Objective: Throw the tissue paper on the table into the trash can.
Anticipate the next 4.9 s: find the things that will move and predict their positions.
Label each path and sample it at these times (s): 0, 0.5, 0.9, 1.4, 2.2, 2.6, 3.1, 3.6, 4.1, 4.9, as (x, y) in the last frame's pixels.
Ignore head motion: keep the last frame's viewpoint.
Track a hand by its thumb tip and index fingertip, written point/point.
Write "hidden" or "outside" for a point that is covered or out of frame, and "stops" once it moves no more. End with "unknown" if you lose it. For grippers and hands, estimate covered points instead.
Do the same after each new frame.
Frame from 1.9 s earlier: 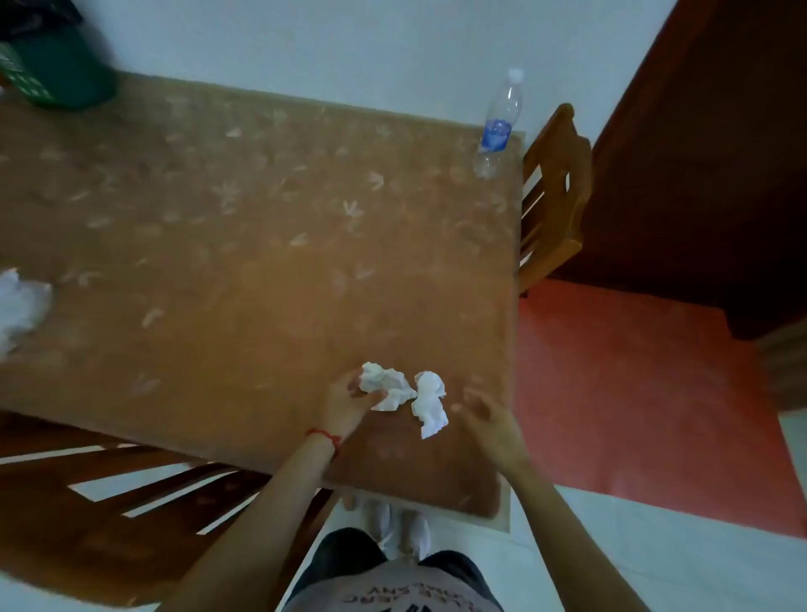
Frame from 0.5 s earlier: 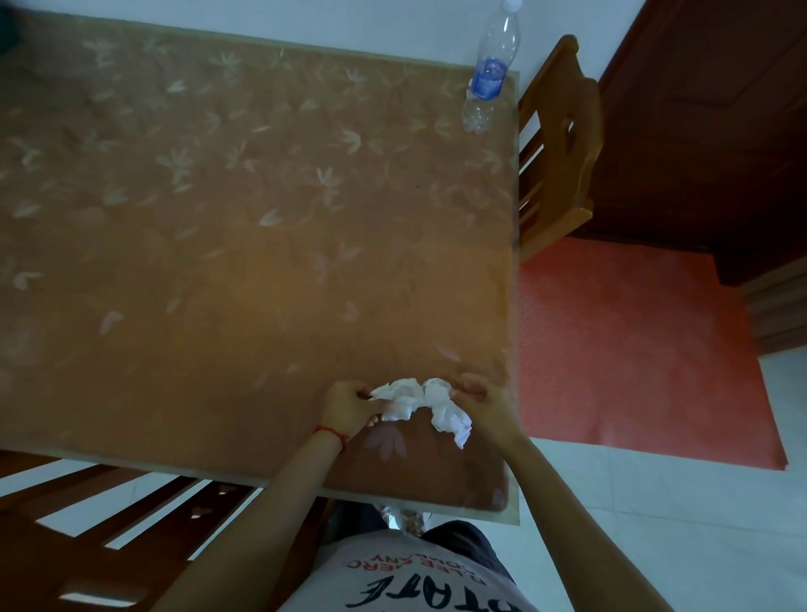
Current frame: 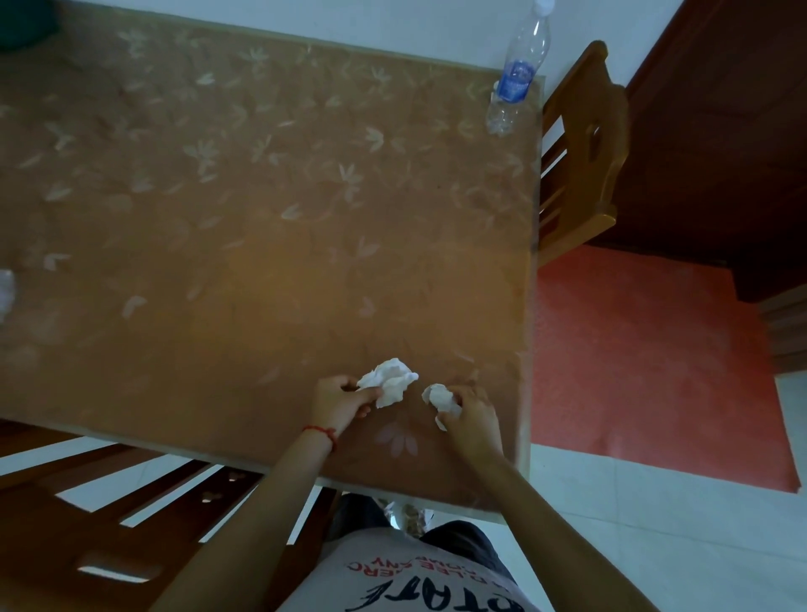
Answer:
crumpled white tissue: (388, 381) (361, 383) (319, 389) (245, 421) outside outside outside outside outside outside
crumpled white tissue: (441, 403) (437, 396) (406, 383) (363, 382) (171, 553) outside outside outside outside outside
left hand: (382, 392)/(372, 399) (353, 396)/(345, 398) (314, 402)/(307, 408) (247, 437)/(241, 450) outside outside outside outside outside outside
right hand: (441, 414)/(440, 394) (430, 396)/(434, 396) (398, 380)/(401, 378) (350, 386)/(354, 385) (142, 589)/(144, 557) outside outside outside outside outside

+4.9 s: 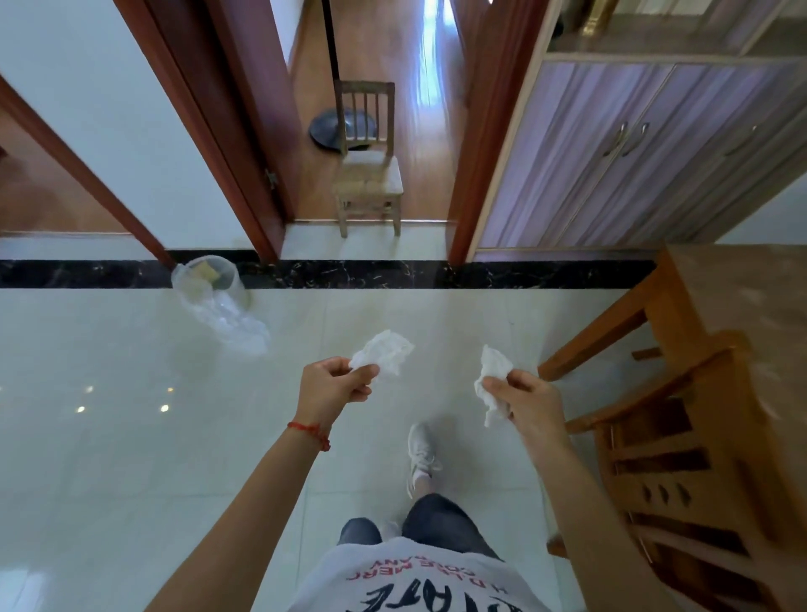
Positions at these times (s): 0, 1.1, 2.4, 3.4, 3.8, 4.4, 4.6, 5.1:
crumpled white tissue: (383, 352) (430, 125) (641, 122) outside outside outside outside outside
crumpled white tissue: (493, 382) (490, 153) (670, 167) outside outside outside outside outside
left hand: (377, 366)/(370, 372) (422, 131)/(418, 131) (628, 124)/(624, 121) outside outside outside outside outside
right hand: (481, 381)/(492, 389) (484, 151)/(485, 156) (664, 166)/(665, 167) outside outside outside outside outside

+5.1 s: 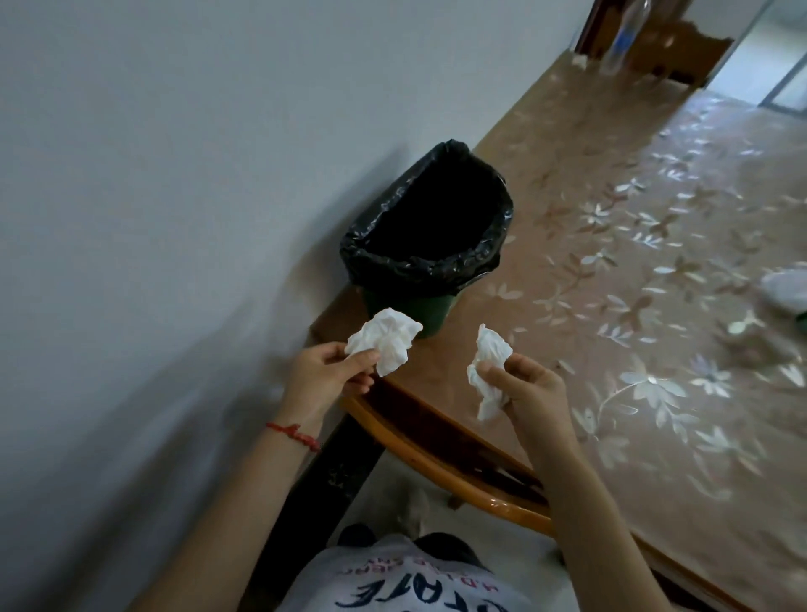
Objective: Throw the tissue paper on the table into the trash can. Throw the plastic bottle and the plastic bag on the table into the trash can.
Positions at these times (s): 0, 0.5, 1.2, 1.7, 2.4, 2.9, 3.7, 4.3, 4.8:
crumpled white tissue: (385, 339) (400, 239) (394, 201) (455, 215) hidden hidden hidden hidden hidden
crumpled white tissue: (489, 370) (489, 259) hidden hidden hidden hidden hidden hidden hidden
left hand: (377, 351)/(370, 355) (393, 251)/(384, 259) (389, 212)/(381, 220) (441, 198)/(433, 210) (472, 264)/(480, 262) (573, 417)/(574, 392) outside outside outside
right hand: (476, 364)/(480, 357) (477, 253)/(485, 275) (469, 191)/(482, 185) (503, 225)/(505, 223) (550, 300)/(543, 299) (642, 498)/(676, 505) outside outside outside

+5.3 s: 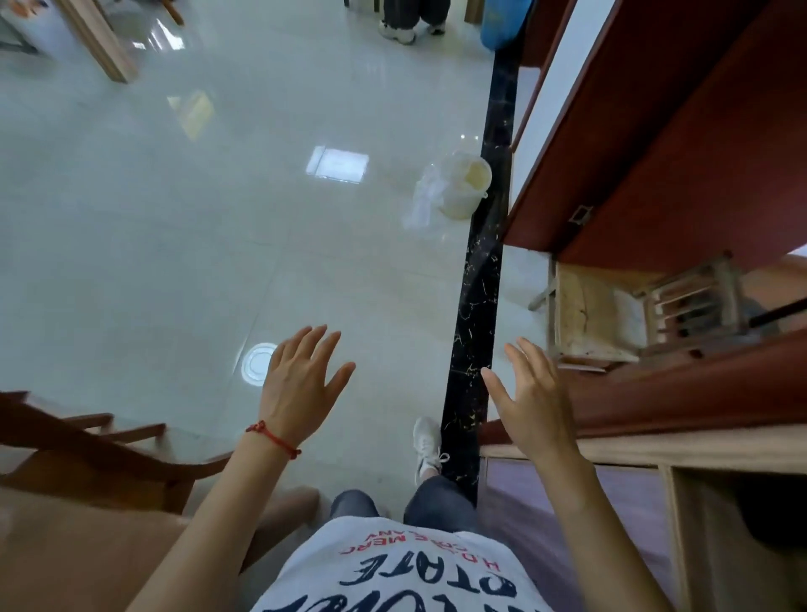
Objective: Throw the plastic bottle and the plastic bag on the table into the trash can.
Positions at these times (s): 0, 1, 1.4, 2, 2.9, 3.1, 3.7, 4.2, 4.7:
left hand: (355, 349)/(334, 347) (320, 144)/(303, 164) (245, 118)/(237, 155) (191, 132)/(189, 183) outside outside outside outside outside
right hand: (487, 368)/(504, 354) (420, 123)/(433, 126) (337, 87)/(343, 87) (248, 72)/(244, 76) (39, 78)/(43, 81) outside/(2, 81) outside outside outside

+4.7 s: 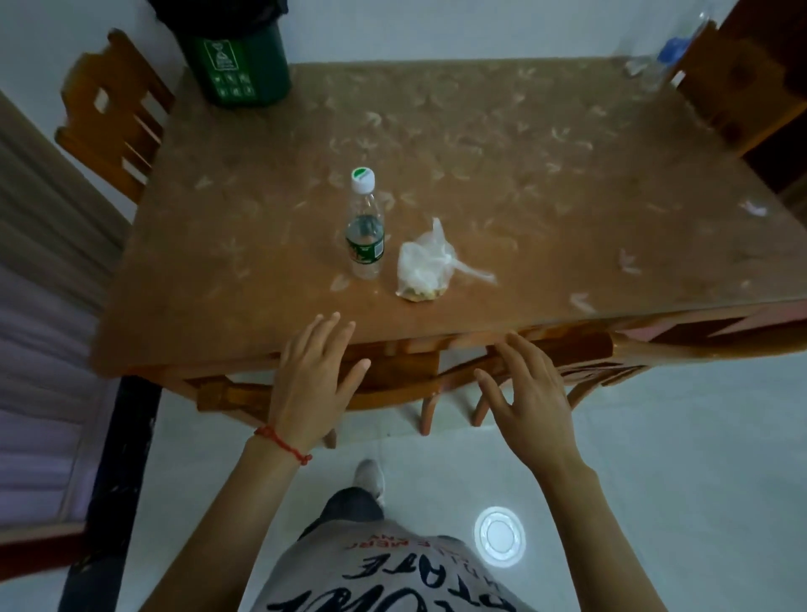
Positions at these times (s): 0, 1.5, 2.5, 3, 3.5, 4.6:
plastic bottle with green label: (364, 227) (363, 237) (324, 280) (321, 278) (278, 274) outside
white plastic bag: (427, 266) (427, 266) (416, 267) (414, 250) (379, 241) outside
left hand: (372, 350)/(350, 333) (349, 255)/(326, 257) (341, 267)/(319, 248) (338, 267)/(319, 246) (298, 249)/(270, 246) outside
right hand: (480, 369)/(492, 345) (462, 243)/(469, 233) (423, 260)/(431, 265) (424, 241)/(428, 241) (388, 229)/(392, 228) outside

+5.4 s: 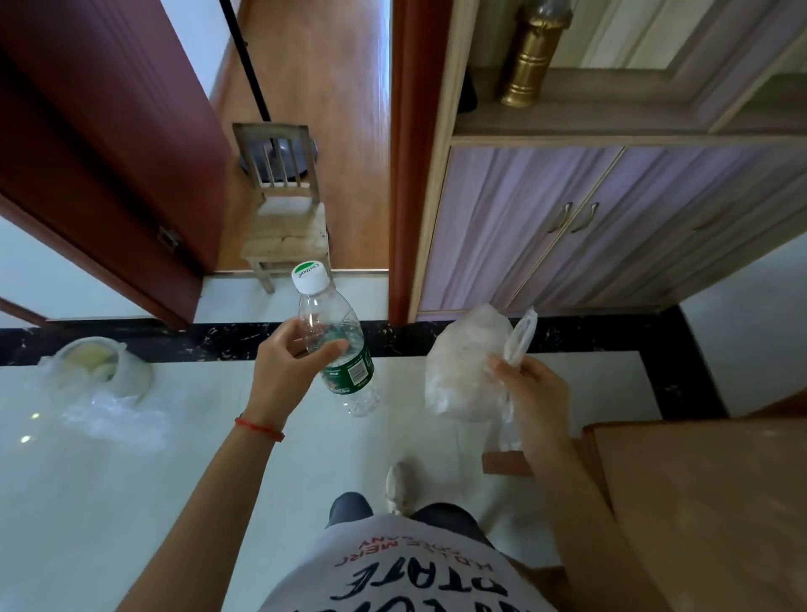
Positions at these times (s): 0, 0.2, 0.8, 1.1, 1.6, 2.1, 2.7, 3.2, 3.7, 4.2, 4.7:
plastic bottle with green label: (335, 341) (363, 298) (482, 177) (563, 178) (678, 211) (805, 196) outside outside outside outside outside
white plastic bag: (472, 366) (490, 328) (569, 221) (638, 236) (761, 280) outside outside outside outside outside outside
left hand: (345, 341)/(331, 321) (370, 298)/(358, 278) (487, 184)/(483, 164) (565, 184)/(574, 166) (679, 215)/(698, 199) outside outside outside outside outside outside
right hand: (488, 358)/(492, 368) (506, 320)/(505, 330) (583, 227)/(581, 229) (652, 250)/(652, 252) (771, 301)/(762, 309) outside outside outside outside outside outside

